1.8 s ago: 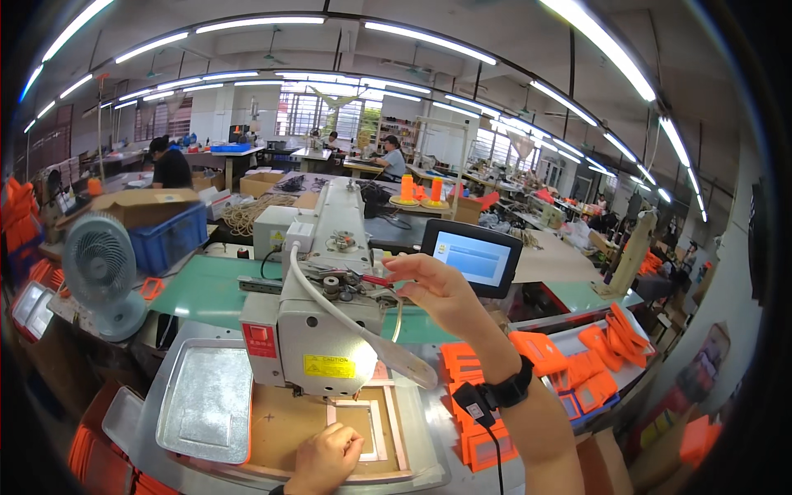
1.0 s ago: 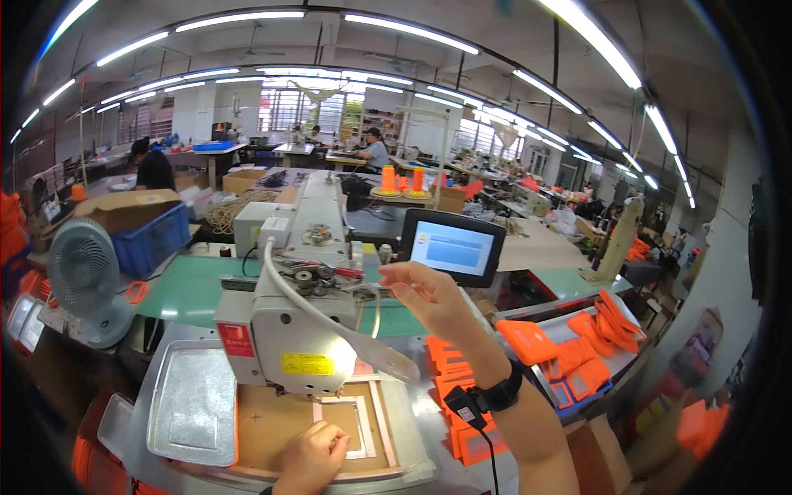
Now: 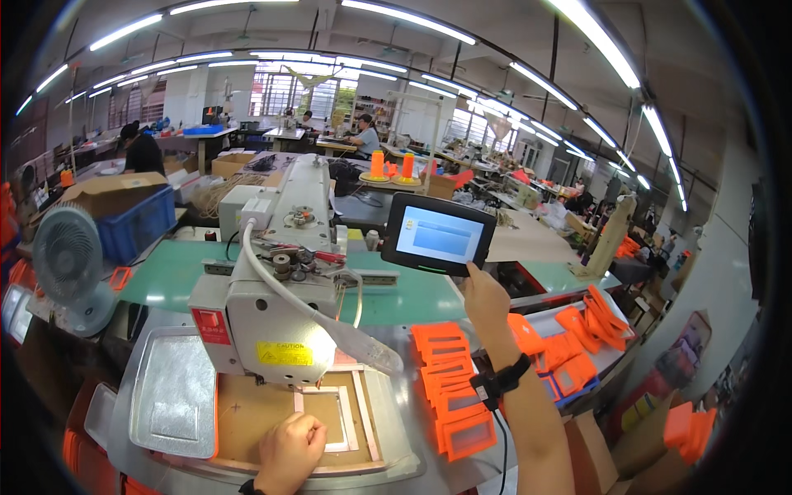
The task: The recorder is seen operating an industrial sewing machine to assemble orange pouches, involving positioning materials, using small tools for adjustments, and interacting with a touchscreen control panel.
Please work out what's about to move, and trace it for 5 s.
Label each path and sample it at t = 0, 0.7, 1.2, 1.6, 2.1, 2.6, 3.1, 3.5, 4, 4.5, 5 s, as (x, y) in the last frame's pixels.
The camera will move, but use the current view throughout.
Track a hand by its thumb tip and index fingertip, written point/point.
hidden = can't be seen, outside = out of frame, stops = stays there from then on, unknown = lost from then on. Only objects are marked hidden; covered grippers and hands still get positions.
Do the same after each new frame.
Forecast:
left hand: (322, 428)/(318, 429) (304, 395)/(300, 399) (304, 396)/(300, 401) (302, 397)/(298, 400) (303, 396)/(297, 399) (304, 396)/(299, 392) (345, 451)/(334, 451) (337, 460)/(327, 463) (339, 460)/(327, 462) (335, 459)/(322, 459) (335, 457)/(322, 457)
right hand: (470, 279)/(471, 264) (315, 381)/(322, 385) (306, 382)/(315, 383) (306, 382)/(314, 382) (307, 382)/(310, 382) (316, 380)/(319, 382) (378, 451)/(373, 449) (450, 316)/(449, 291) (472, 289)/(474, 264) (430, 283)/(422, 252) (425, 265)/(414, 236)

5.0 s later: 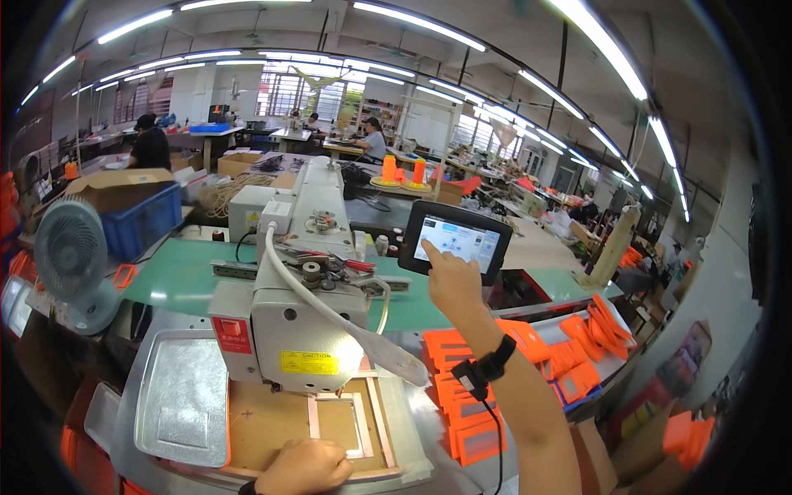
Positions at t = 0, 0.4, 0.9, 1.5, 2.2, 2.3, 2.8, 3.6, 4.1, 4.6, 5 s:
orange pouch panel with silver foil lining: (183, 397) (183, 397) (183, 397) (183, 397) (183, 397) (183, 397) (183, 397) (183, 397) (183, 397) (183, 397) (149, 391)
left hand: (347, 464)/(333, 465) (344, 460)/(330, 461) (346, 459)/(330, 462) (340, 457)/(330, 461) (350, 466)/(342, 465) (350, 468)/(341, 468) (339, 466)/(329, 464) (271, 399)/(277, 398) (187, 285)/(201, 290) (147, 422)/(152, 395) (139, 436)/(133, 428)
right hand: (437, 272)/(426, 243) (434, 271)/(426, 241) (476, 290)/(475, 262) (425, 347)/(420, 332) (327, 395)/(326, 395) (323, 397)/(322, 392) (322, 398)/(321, 384) outside outside outside outside

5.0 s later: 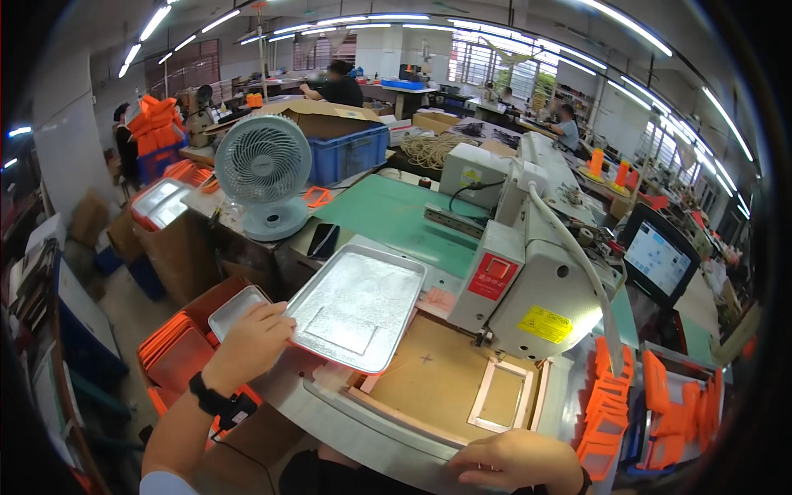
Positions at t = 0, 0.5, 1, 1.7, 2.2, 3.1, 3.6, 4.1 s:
orange pouch panel with silver foil lining: (353, 308) (377, 413) (480, 404) (488, 395) (495, 376) (491, 386) stops
left hand: (299, 344)/(297, 335) outside (390, 427)/(401, 416) (398, 412)/(411, 394) (406, 385)/(419, 373) (413, 425)/(423, 418) (440, 431)/(457, 416) (455, 431)/(478, 381)
right hand: (472, 483)/(466, 471) outside/(435, 477) (539, 456)/(540, 444) (555, 453)/(549, 433) (554, 433)/(552, 414) (528, 444)/(556, 373) stops

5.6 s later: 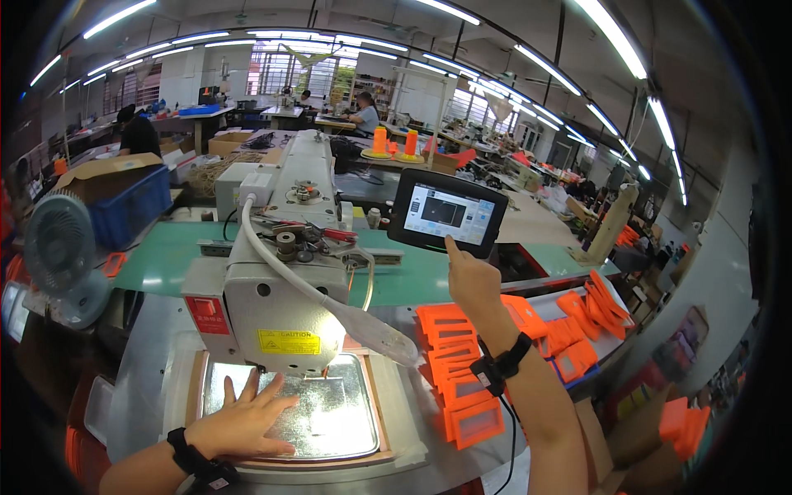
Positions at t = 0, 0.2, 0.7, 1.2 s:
right hand: (454, 266)/(450, 235) (432, 252)/(426, 218) (429, 235)/(417, 200) (437, 233)/(422, 198)

